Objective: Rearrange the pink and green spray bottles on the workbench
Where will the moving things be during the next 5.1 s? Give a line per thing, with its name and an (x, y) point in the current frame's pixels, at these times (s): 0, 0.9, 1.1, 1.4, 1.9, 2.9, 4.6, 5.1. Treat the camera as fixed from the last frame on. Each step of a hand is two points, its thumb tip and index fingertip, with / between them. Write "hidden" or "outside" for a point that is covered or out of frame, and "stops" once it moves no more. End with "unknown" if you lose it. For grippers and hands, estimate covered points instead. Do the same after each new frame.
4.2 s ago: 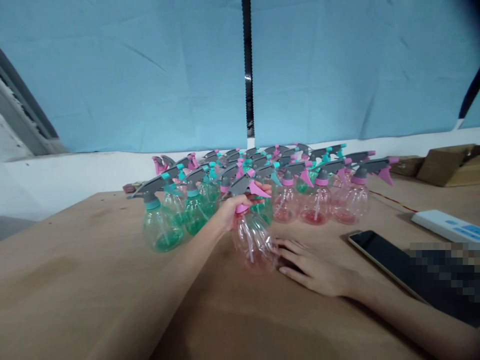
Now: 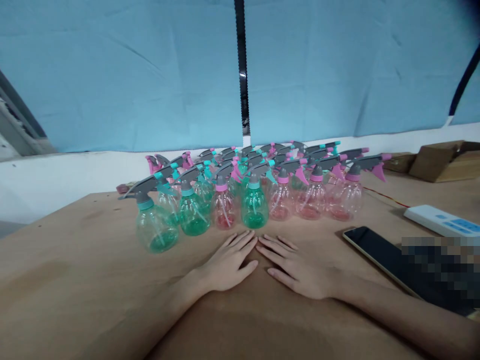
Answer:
pink spray bottle: (337, 177) (337, 177) (337, 177) (337, 177) (337, 177) (309, 138) (257, 237) (247, 235)
right hand: (269, 273)/(257, 247) (271, 273)/(257, 249) (271, 273)/(256, 250) (283, 251)/(267, 236) (353, 142)/(361, 146) (402, 64)/(390, 54) (275, 267)/(265, 241) (276, 264)/(265, 242)

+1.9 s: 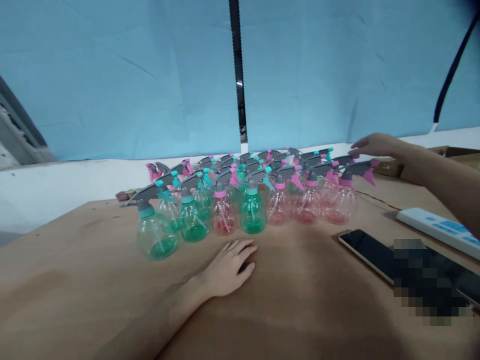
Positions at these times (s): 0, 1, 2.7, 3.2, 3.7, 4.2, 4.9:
pink spray bottle: (331, 183) (303, 146) (256, 241) (246, 239) (251, 244) stops
left hand: (253, 264)/(259, 249) (251, 264)/(253, 237) (271, 222)/(280, 206) (243, 212)/(252, 195) (249, 216)/(256, 209) (249, 214)/(260, 199) (249, 212)/(258, 197)
right hand: (346, 149)/(354, 153) (377, 86)/(369, 75) (274, 271)/(265, 246) (276, 268)/(264, 247) stops

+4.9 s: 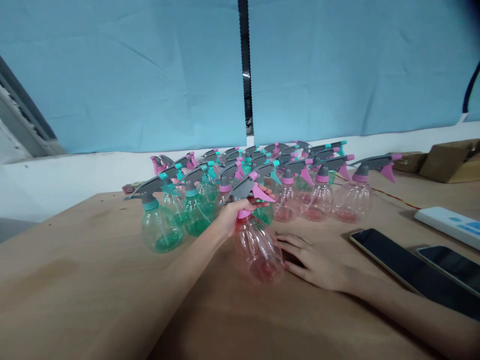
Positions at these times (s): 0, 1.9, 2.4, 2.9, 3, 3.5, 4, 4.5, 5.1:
pink spray bottle: (257, 238) (343, 215) (349, 205) (354, 198) stops
left hand: (255, 208)/(264, 192) (273, 266)/(277, 238) (276, 272)/(278, 250) (276, 273)/(279, 251) (277, 273)/(279, 251) (274, 274)/(273, 247) (264, 275)/(263, 245) stops
right hand: (282, 265)/(270, 245) (337, 237)/(345, 198) unknown

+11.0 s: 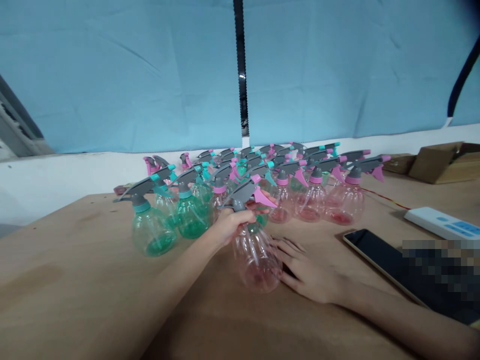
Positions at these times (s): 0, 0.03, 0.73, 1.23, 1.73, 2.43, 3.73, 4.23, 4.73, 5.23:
pink spray bottle: (254, 247) (254, 247) (257, 250) (167, 276) (133, 253) (149, 230) (156, 219) stops
left hand: (257, 218)/(262, 210) (257, 218)/(263, 209) (264, 225)/(277, 216) (179, 247)/(179, 242) (139, 223)/(144, 222) (148, 208)/(147, 205) (253, 277)/(257, 246) (258, 272)/(260, 246) (258, 271)/(261, 246) unknown

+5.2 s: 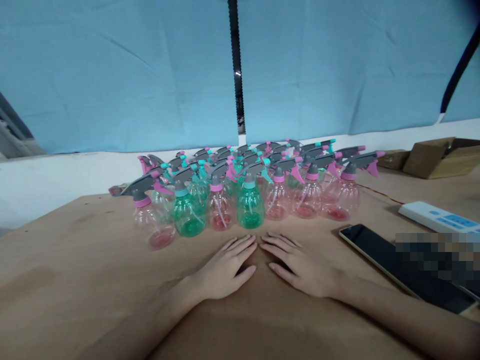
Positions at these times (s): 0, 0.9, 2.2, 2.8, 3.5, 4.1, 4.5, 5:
green spray bottle: hidden hidden (186, 92) (256, 224) (253, 229) (250, 233) stops

